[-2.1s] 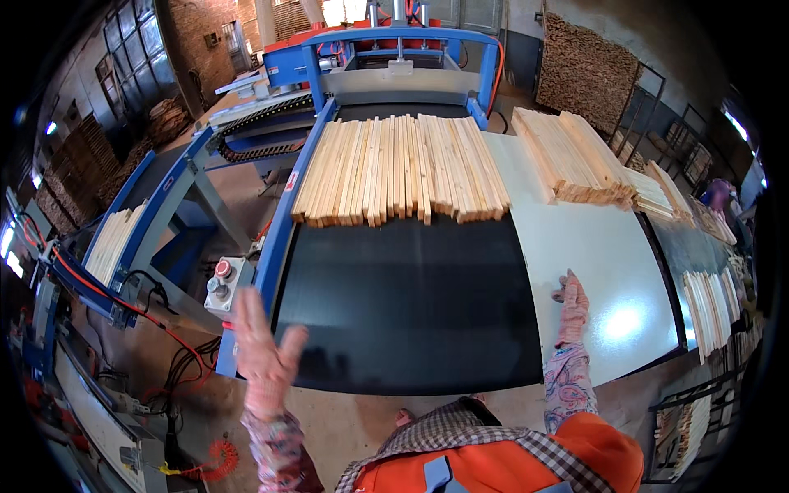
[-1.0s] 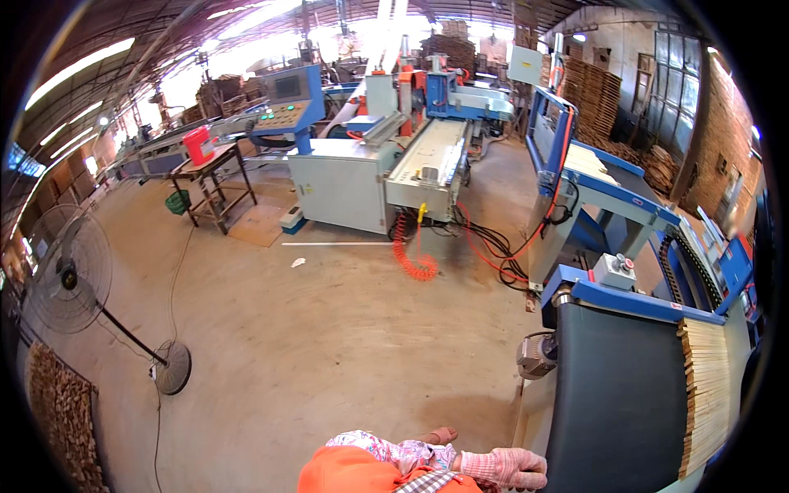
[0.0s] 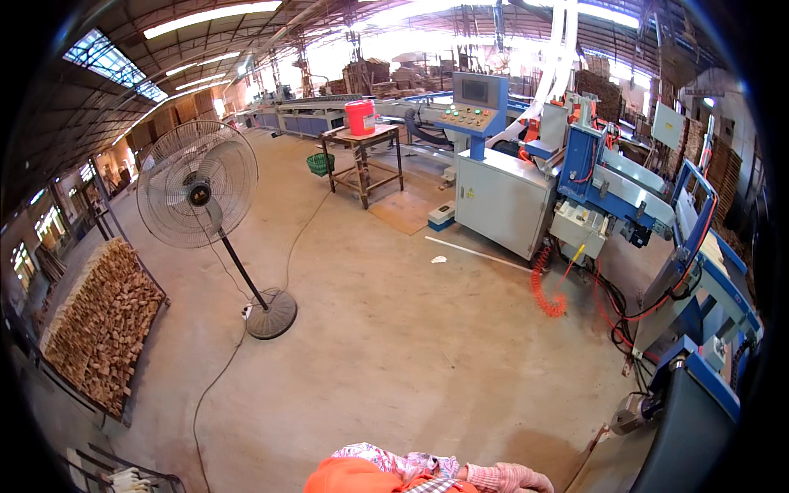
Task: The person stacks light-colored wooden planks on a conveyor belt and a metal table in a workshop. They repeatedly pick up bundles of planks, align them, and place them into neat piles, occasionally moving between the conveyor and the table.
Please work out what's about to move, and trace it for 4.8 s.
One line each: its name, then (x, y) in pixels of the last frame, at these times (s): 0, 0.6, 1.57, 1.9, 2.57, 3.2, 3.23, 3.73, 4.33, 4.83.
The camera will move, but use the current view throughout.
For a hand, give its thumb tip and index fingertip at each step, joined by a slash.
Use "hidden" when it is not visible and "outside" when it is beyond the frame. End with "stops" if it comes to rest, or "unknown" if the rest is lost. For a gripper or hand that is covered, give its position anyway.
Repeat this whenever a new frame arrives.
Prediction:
left hand: outside (496, 492)/(512, 491) outside outside outside unknown

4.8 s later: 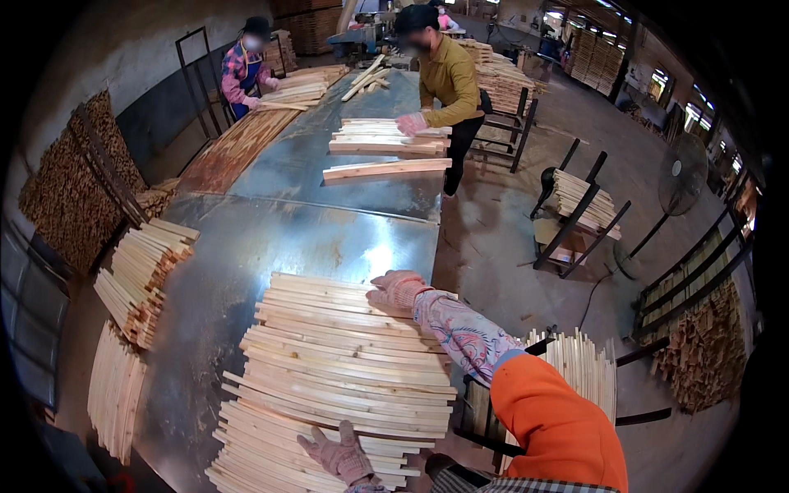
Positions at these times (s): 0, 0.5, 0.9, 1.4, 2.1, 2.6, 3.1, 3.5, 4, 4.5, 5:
bundle of light wooden planks: (345, 360) (346, 357) (343, 369) (352, 389) outside hidden hidden hidden hidden hidden hidden
left hand: (342, 426)/(304, 429) (344, 411)/(318, 419) (336, 418)/(308, 424) (331, 451)/(309, 456) unknown
right hand: (372, 296)/(381, 283) (360, 304)/(377, 295) (362, 317)/(371, 301) (387, 354)/(389, 341) outside unknown

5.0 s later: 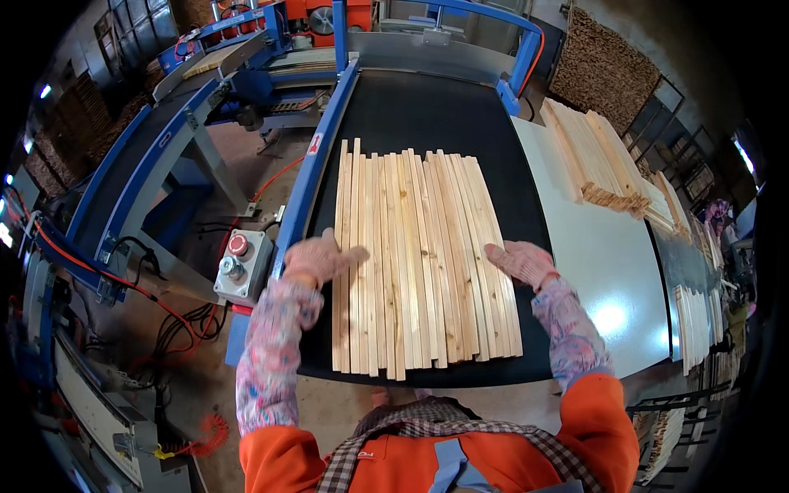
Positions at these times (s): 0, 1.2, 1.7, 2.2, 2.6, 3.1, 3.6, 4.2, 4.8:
bundle of light wooden planks: (419, 261) (458, 244) stops
bundle of light wooden planks: (686, 325) (686, 325) (686, 325) (686, 325) (686, 325) (686, 325) (663, 329) stops
left hand: (359, 259)/(330, 245) (503, 436)/(509, 424) (585, 483)/(586, 483) (649, 432)/(647, 430) (671, 396)/(668, 398) (669, 344)/(665, 343) (658, 349)/(647, 342) (651, 341)/(640, 331) (656, 338)/(639, 329)
right hand: (488, 250)/(500, 256) (466, 383)/(461, 377) (559, 455)/(559, 443) (595, 422)/(594, 419) (636, 403)/(635, 401) (686, 360)/(685, 361) (673, 344)/(670, 345) (666, 334)/(662, 334) (666, 335)/(661, 335)

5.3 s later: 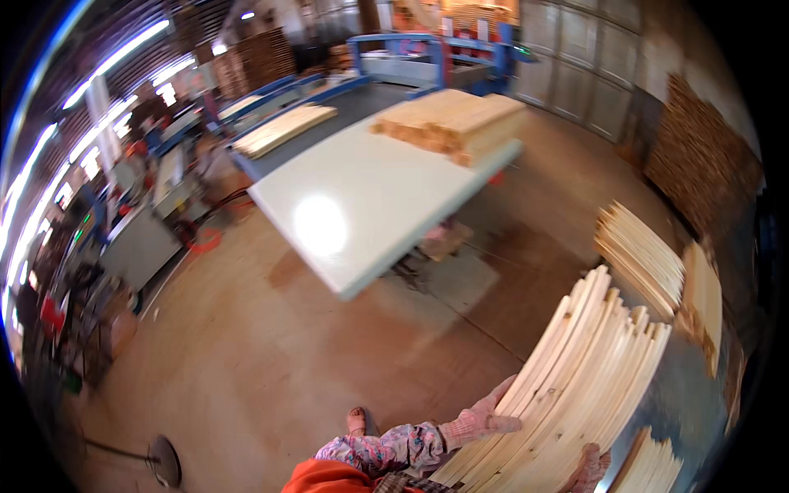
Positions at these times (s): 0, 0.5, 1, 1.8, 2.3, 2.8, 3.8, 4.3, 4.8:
bundle of light wooden planks: (567, 394) (362, 258) (332, 242) (316, 232) (320, 184) (306, 155) (310, 140) stops
pair of short wooden strips: hidden hidden hidden hidden hidden (365, 97) (406, 104) (416, 114) (403, 118)
left hand: (524, 424)/(517, 378) (280, 306)/(286, 259) (282, 250)/(283, 226) (284, 215)/(284, 210) (294, 163)/(296, 161) (254, 162)/(262, 153) (393, 126)/(393, 122) (405, 131)/(407, 131) (388, 125)/(400, 120)
right hand: (588, 437)/(587, 432) (403, 297)/(415, 295) (350, 252)/(365, 254) (350, 245)/(371, 248) (328, 188)/(347, 192) (329, 159)/(352, 162) (307, 157)/(328, 153) stops

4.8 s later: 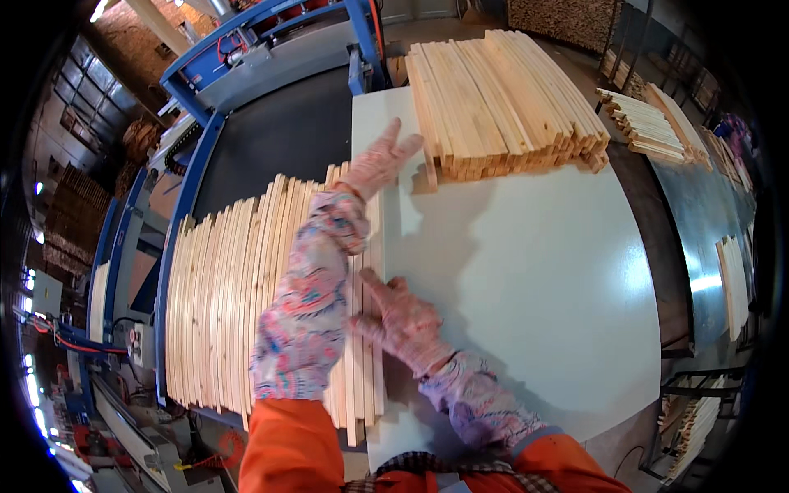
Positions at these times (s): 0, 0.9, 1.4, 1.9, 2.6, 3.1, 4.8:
bundle of light wooden planks: (314, 290) (343, 269) (339, 261) (321, 262) (329, 256) (323, 111) (323, 111)
few thin wooden strips: hidden (332, 310) (351, 306) (423, 406) (386, 403) stops
pair of long wooden strips: hidden (433, 326) (433, 326) (433, 326) (539, 292) (561, 322) (561, 322)
left hand: (413, 156)/(404, 135) (351, 412)/(304, 382) (342, 413)/(302, 386) (380, 359)/(373, 327) (375, 360)/(370, 332) (317, 431)/(296, 398) (159, 342)/(136, 325)
right hand: (361, 322)/(371, 276) (343, 278)/(360, 244) (354, 273)/(369, 233) (478, 353)/(483, 296) (536, 342)/(543, 305) (365, 283)/(378, 250) (441, 347)/(464, 313)

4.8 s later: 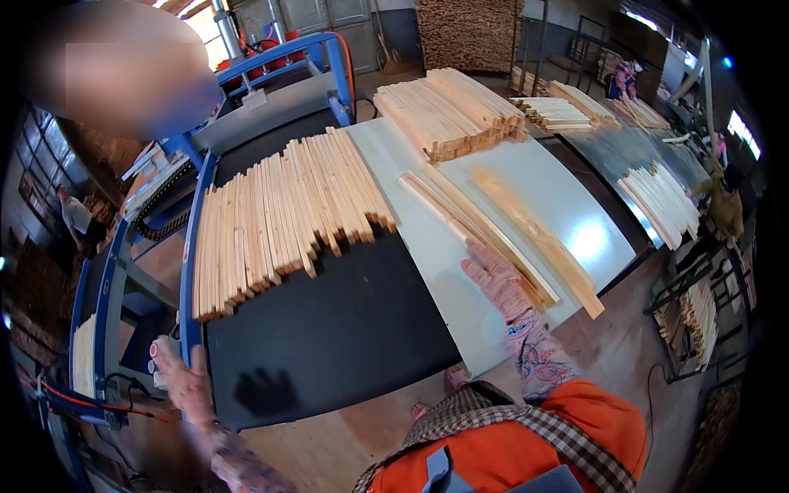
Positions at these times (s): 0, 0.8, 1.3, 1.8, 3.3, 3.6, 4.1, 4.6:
few thin wooden strips: (478, 237) (482, 257) (519, 258) (523, 267) (537, 255) (494, 269) (248, 318) (239, 267)
pair of long wooden strips: (539, 237) (539, 237) (523, 236) (492, 271) hidden hidden hidden hidden
left hand: (195, 348)/(163, 336) (499, 279)/(463, 268) (493, 287)/(468, 270) (500, 299)/(476, 281) (503, 268)/(462, 250) (456, 301)/(428, 277) (258, 327)/(242, 322) (224, 272)/(208, 262)
right hand: (466, 265)/(470, 244) (491, 326)/(494, 291) (533, 271)/(536, 241) (504, 294)/(492, 275) (637, 312)/(629, 299) (623, 280)/(614, 260) (558, 289)/(556, 264) (587, 306)/(573, 309)

